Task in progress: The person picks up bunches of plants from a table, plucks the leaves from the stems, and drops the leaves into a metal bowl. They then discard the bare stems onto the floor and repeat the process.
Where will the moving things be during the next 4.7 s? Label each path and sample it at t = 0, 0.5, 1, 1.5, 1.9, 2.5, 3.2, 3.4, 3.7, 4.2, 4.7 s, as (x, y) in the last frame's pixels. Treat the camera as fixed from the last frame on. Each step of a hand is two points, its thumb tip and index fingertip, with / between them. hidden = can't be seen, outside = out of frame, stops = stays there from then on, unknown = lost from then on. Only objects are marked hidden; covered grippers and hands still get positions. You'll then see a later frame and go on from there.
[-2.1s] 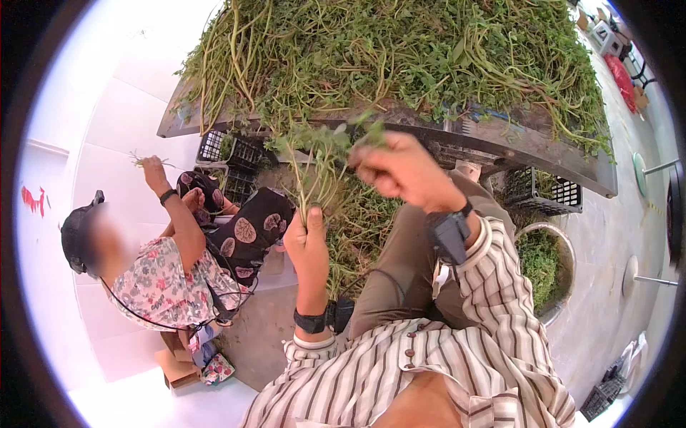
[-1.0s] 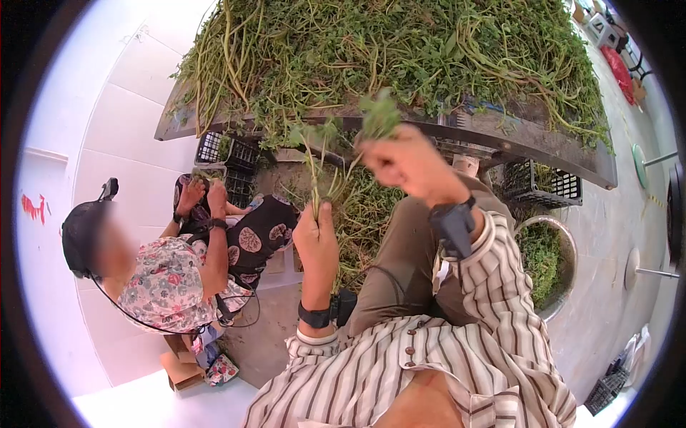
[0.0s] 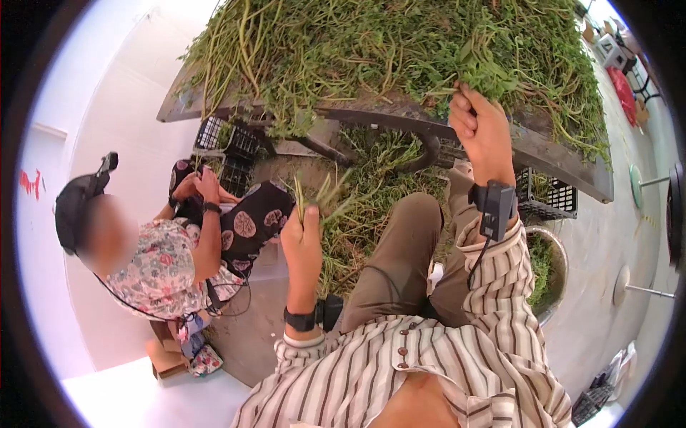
bunch of green plant stems: (315, 198) (320, 192) (333, 187) (329, 186) (289, 189) (358, 178) (417, 163) (436, 150) (436, 162) (427, 183) (468, 170)
handful of green leaves: (486, 81) (585, 256) hidden hidden hidden hidden hidden hidden hidden hidden hidden
left hand: (310, 206)/(318, 218) (324, 201)/(325, 186) (337, 203)/(337, 191) (330, 190)/(340, 190) (285, 186)/(295, 184) (354, 192)/(365, 199) (280, 193)/(294, 197) (290, 188)/(303, 192) (351, 173)/(360, 180) (400, 202)/(398, 197) (334, 203)/(338, 203)
right hand: (469, 87)/(463, 90) (574, 268)/(579, 256) (433, 204)/(422, 196) (371, 171)/(364, 181) (441, 134)/(427, 141) (369, 183)/(367, 185) (423, 151)/(416, 152) (453, 138)/(443, 139) (445, 154)/(432, 158) (428, 176)/(420, 177) (497, 159)/(488, 160)

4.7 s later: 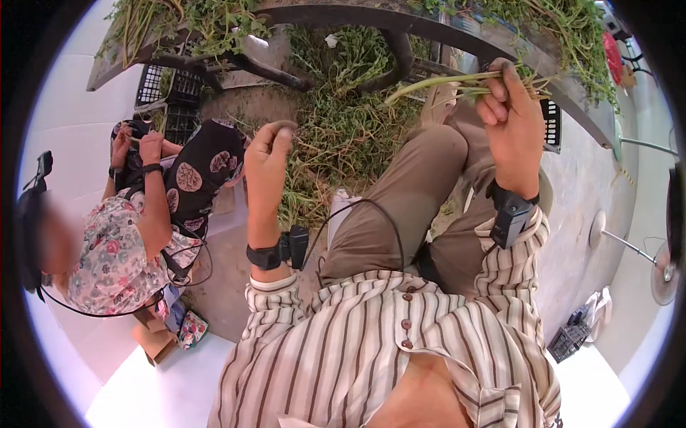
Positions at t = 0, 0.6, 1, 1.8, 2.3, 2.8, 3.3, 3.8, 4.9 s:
bunch of green plant stems: (472, 81) (449, 100) (468, 80) (393, 117) (416, 102) (465, 77) (566, 202) hidden hidden
left hand: (287, 130)/(293, 129) (387, 159)/(389, 128) (294, 129)/(304, 124) (333, 151)/(345, 141) (281, 161)/(287, 153) (290, 148)/(298, 141) (309, 138)/(316, 130) (304, 143)/(312, 135) outside
right hand: (512, 72)/(500, 72) (480, 80)/(462, 81) (521, 75)/(502, 68) (381, 115)/(363, 117) (440, 87)/(422, 77) (495, 66)/(477, 57) (574, 204)/(572, 198) (575, 153)/(568, 147) outside/(417, 13)

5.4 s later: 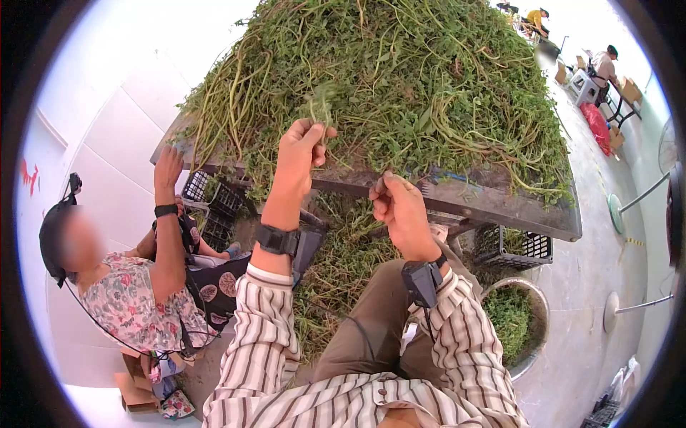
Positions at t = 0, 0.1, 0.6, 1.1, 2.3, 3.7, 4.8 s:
bunch of green plant stems: (320, 112) (318, 122) (341, 162) (337, 171) (307, 205) (273, 232) (303, 216)
long bare green stem: hidden hidden hidden hidden hidden (306, 219) (352, 215)
left hand: (320, 125)/(321, 125) (326, 137)/(325, 136) (344, 204)/(342, 191) (339, 209)/(336, 199) (304, 244)/(306, 244) (275, 264)/(280, 261) (298, 250)/(307, 257)
right hand: (391, 173)/(382, 190) (387, 173)/(379, 189) (359, 188)/(353, 191) (352, 199)/(353, 199) (416, 157)/(419, 162) (373, 196)/(364, 196) (360, 199)/(357, 199)

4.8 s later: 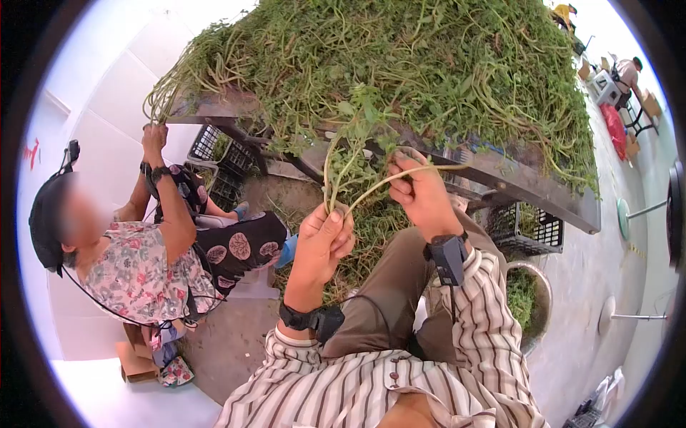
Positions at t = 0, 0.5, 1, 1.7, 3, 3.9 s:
bunch of green plant stems: (343, 171) (342, 167) (356, 168) (336, 170) (334, 168) (353, 178)
long bare green stem: (399, 174) (396, 165) (403, 175) (376, 157) (546, 229) hidden
left hand: (336, 209)/(343, 218) (335, 206)/(348, 211) (349, 210)/(359, 214) (326, 202)/(338, 218) (333, 205)/(345, 202) (355, 211)/(363, 203)
right hand: (402, 159)/(399, 159) (353, 188)/(348, 194) (362, 186)/(359, 185) (393, 158)/(385, 159) (532, 230)/(524, 220) (544, 224)/(536, 217)

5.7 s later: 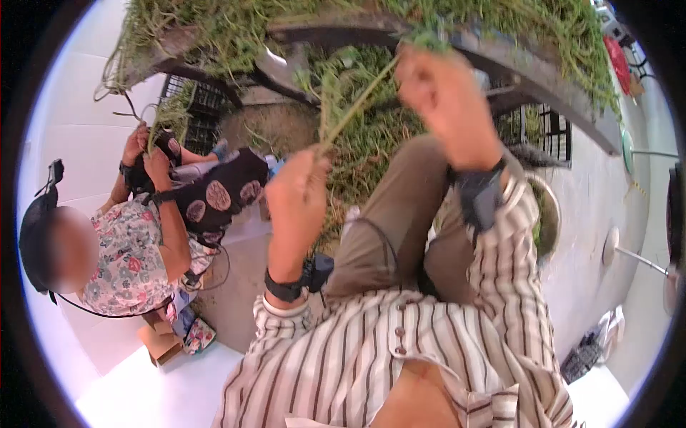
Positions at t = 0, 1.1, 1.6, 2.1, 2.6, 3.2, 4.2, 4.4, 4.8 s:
bunch of green plant stems: (334, 118) (320, 152) (329, 135) (354, 131) (361, 140) (298, 171) (334, 144) (340, 143) (345, 155)
handful of green leaves: (427, 41) (449, 125) (392, 158) (382, 137) (385, 112) (465, 59) (380, 140) (383, 132) (392, 117)
left hand: (324, 166)/(321, 162) (325, 188)/(335, 182) (334, 180)/(347, 173) (359, 173)/(362, 172) (357, 168)/(362, 167) (299, 192)/(305, 198) (331, 164)/(337, 172) (339, 168)/(351, 174) (342, 179)/(352, 189)
right hand: (415, 68)/(427, 85) (451, 115)/(431, 114) (378, 153)/(366, 152) (362, 150)/(356, 139) (368, 158)/(355, 137) (455, 67)/(455, 80) (359, 150)/(359, 159) (366, 146)/(367, 156) (368, 160)/(379, 169)

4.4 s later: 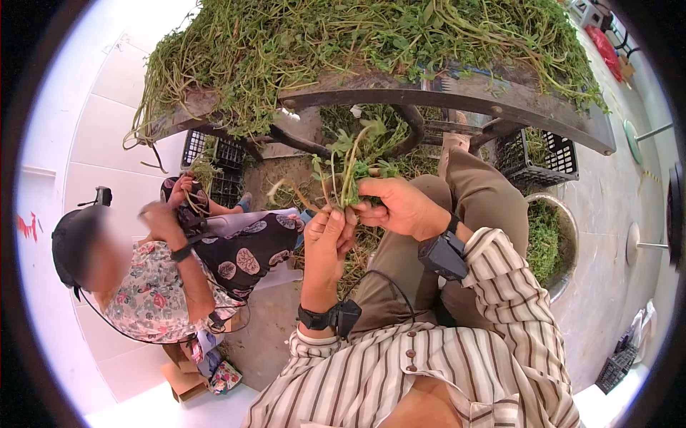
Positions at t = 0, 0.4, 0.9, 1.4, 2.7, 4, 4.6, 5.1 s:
bunch of green plant stems: (334, 187) (338, 197) (309, 231) (318, 202) (447, 149) (473, 136) (435, 159) (468, 155)
handful of green leaves: (370, 173) (374, 160) (486, 77) (589, 228) hidden hidden hidden hidden
left hand: (334, 208)/(347, 213) (336, 218)/(347, 226) (315, 249)/(318, 259) (317, 222)/(327, 229) (296, 209)/(309, 212) (351, 216)/(348, 208) (349, 216)/(349, 209) (344, 215)/(344, 209)
right hand: (356, 188)/(358, 197) (358, 200)/(368, 207) (478, 98)/(484, 108) (584, 238)/(585, 234) (437, 156)/(426, 157) (448, 148)/(450, 149) (440, 173)/(442, 168) (461, 166)/(453, 166)

